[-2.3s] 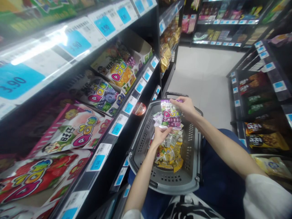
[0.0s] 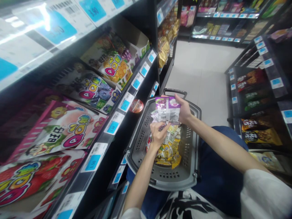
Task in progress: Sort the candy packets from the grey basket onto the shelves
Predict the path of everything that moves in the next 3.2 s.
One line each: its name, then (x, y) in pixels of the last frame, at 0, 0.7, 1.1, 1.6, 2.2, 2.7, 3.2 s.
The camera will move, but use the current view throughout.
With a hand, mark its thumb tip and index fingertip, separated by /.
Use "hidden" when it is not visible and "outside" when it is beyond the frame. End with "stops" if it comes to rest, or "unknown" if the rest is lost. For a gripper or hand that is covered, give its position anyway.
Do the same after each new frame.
purple grape gummy candy packet: (167, 110) (167, 111) (167, 110) (168, 110) (159, 107) (160, 110) (152, 116)
left hand: (165, 127)/(170, 125) (165, 127)/(171, 124) (165, 126)/(171, 124) (163, 125)/(167, 122) (158, 120)/(160, 123) (158, 121)/(159, 125) (161, 126)/(163, 127)
right hand: (175, 91)/(160, 98) (174, 92)/(161, 96) (174, 92)/(160, 97) (171, 95)/(161, 95) (166, 100)/(168, 92) (165, 101)/(166, 100) (155, 115)/(156, 117)

